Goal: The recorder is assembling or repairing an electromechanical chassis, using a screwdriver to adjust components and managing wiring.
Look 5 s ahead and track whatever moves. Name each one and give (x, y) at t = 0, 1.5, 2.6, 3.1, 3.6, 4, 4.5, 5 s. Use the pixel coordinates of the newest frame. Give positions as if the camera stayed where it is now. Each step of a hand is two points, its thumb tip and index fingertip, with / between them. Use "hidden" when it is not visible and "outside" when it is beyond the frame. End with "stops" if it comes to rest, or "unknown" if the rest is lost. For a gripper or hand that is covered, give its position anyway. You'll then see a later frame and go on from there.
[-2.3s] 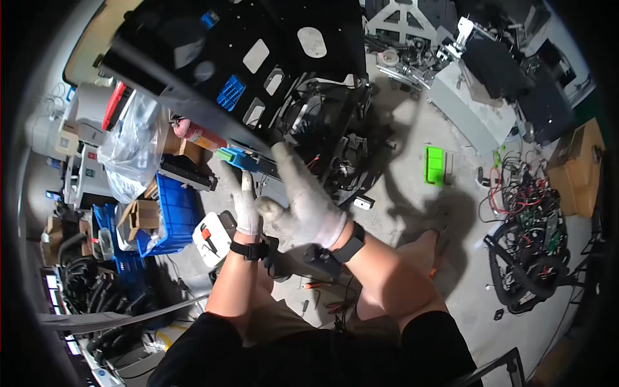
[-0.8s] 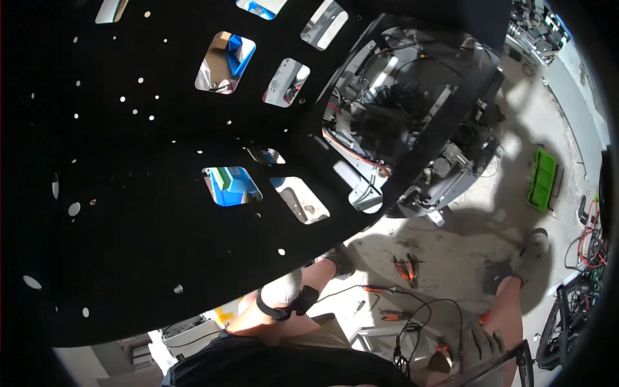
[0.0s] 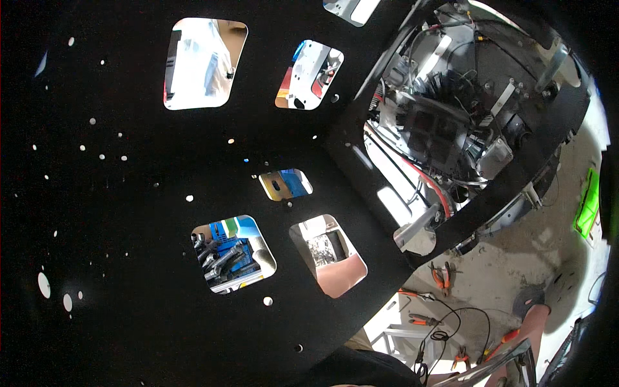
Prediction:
black metal chassis: (300, 164) (300, 164) (416, 151) (465, 225) (430, 99) (429, 164) (407, 265) (391, 324)
left hand: (312, 271)/(296, 248) (264, 249)/(281, 216) (252, 255)/(269, 217) (375, 285)/(264, 214) (294, 134)/(225, 105) (284, 107)/(252, 80) (275, 220)/(261, 192) (297, 271)/(295, 268)
right hand: (496, 375)/(508, 354) (399, 386)/(405, 381) (434, 90)/(444, 104) (546, 365)/(543, 367) (535, 350)/(535, 343) unknown

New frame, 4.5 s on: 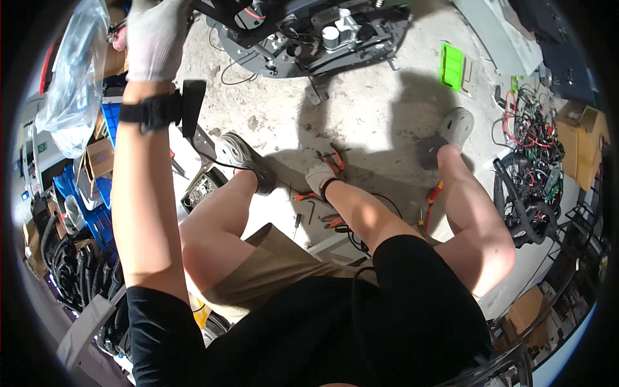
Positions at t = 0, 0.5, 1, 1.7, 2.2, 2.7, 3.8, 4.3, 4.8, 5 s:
black metal chassis: (300, 24) (314, 35) outside stops
orange-handled pliers: (335, 161) (335, 171) (341, 200) (272, 71) (270, 24) (254, 10) (250, 11) (257, 13) (259, 7) outside
left hand: (191, 8)/outside (199, 63)/(202, 48) (232, 107)/(209, 83) (286, 117)/(302, 100) (290, 87)/(280, 49) (296, 74)/(287, 37) (292, 60)/(280, 21) (291, 58)/(276, 20) (320, 97)/(326, 89) (368, 183)/(363, 174)
right hand: (313, 177)/(314, 176) (337, 150)/(335, 143) (359, 192)/(362, 184) (333, 80)/(310, 70) (331, 28)/(317, 25) (342, 19)/(308, 14) (301, 21)/(303, 15) (301, 32)/(277, 4) (295, 20)/outside (305, 7)/outside

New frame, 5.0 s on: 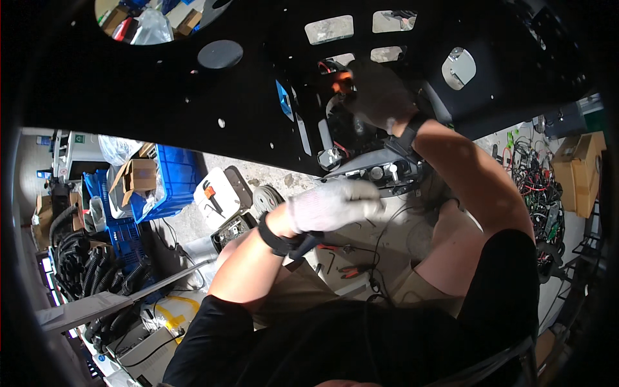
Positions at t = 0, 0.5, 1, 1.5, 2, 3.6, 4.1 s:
orange-handled pliers: (341, 83) (412, 156) (417, 171) (407, 171) (402, 176) (380, 166) (384, 163)
left hand: (383, 211)/(380, 210) (272, 92)/(265, 84) (289, 88)/(279, 75) (299, 99)/(279, 77) (279, 72)/(301, 84) (301, 97)/(280, 78) (265, 86)/(293, 87)
right hand: (348, 97)/(349, 78) (409, 178)/(405, 166) (410, 183)/(408, 176) (402, 185)/(400, 181) (396, 188)/(394, 184) (374, 173)/(378, 162) (379, 173)/(380, 160)

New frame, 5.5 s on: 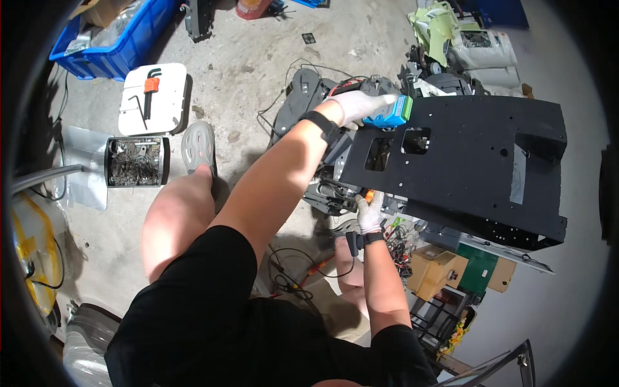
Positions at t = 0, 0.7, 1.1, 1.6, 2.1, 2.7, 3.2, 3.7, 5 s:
black metal chassis: (426, 155) (426, 155) (426, 155) (426, 155) (425, 144) (389, 137) (391, 145) (401, 138) (394, 122)
orange-handled pliers: (369, 196) (369, 196) (370, 196) (369, 196) (372, 192) (399, 155) (308, 225) (289, 243) (289, 243)
red and yellow screwdriver: (311, 271) (311, 271) (311, 271) (311, 271) (311, 271) (311, 271) (311, 271) hidden (359, 237)
left hand: (396, 101)/(385, 107) (366, 119)/(365, 125) (369, 101)/(373, 98) (393, 133)/(398, 95) (391, 125)/(395, 93) (392, 102)/(397, 72) (366, 133)/(355, 88) (352, 151)/(340, 113) (368, 178)/(371, 183)
right hand: (356, 197)/(371, 181) (357, 197)/(371, 183) (356, 198)/(372, 181) (356, 198)/(370, 181) (358, 190)/(374, 176) (374, 149)/(378, 144) (292, 221)/(297, 219) (303, 234)/(303, 237) (350, 237)/(338, 235)

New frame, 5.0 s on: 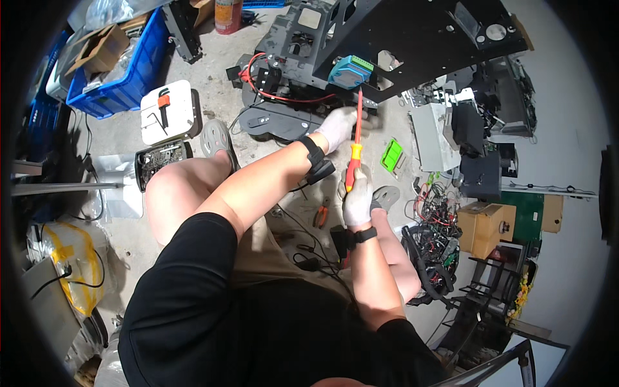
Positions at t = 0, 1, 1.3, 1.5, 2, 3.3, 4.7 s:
left hand: (359, 110)/(367, 118) (358, 101)/(361, 105) (359, 101)/(361, 105) (358, 100)/(361, 104) (361, 98)/(362, 103) (355, 93)/(363, 101) (356, 101)/(357, 106)
right hand: (359, 169)/(348, 171) (364, 167)/(346, 164) (362, 166)/(343, 162) (360, 165)/(342, 163) stops

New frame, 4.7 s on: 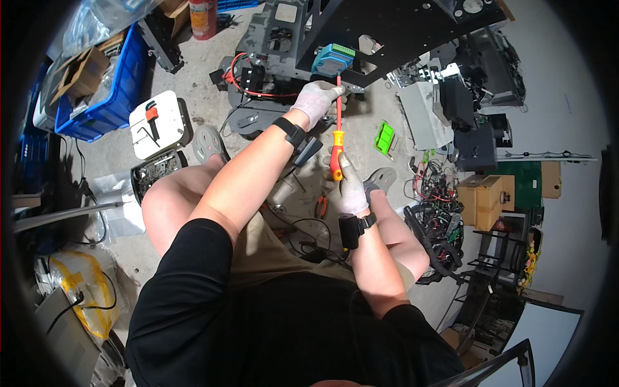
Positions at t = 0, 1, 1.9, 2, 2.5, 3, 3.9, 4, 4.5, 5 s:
red and yellow screwdriver: (339, 136) (326, 132) (324, 131) (323, 131) (322, 127) (327, 128) (322, 130) (323, 131) (336, 145) (321, 132)
left hand: (342, 88)/(343, 93) (322, 76)/(325, 83) (328, 75)/(324, 82) (328, 75)/(324, 82) (334, 79)/(325, 90) (326, 82)/(320, 90) (320, 68)/(328, 80) (314, 59)/(320, 75) (309, 59)/(338, 73) (319, 76)/(325, 84)
right hand: (346, 154)/(332, 151) (332, 154)/(326, 145) (334, 152)/(314, 155) (332, 153)/(314, 156) (325, 147)/(312, 150) (325, 152)/(317, 156) (335, 142)/(317, 143) (333, 145)/(316, 146) (341, 159)/(328, 156) (331, 143)/(312, 143)

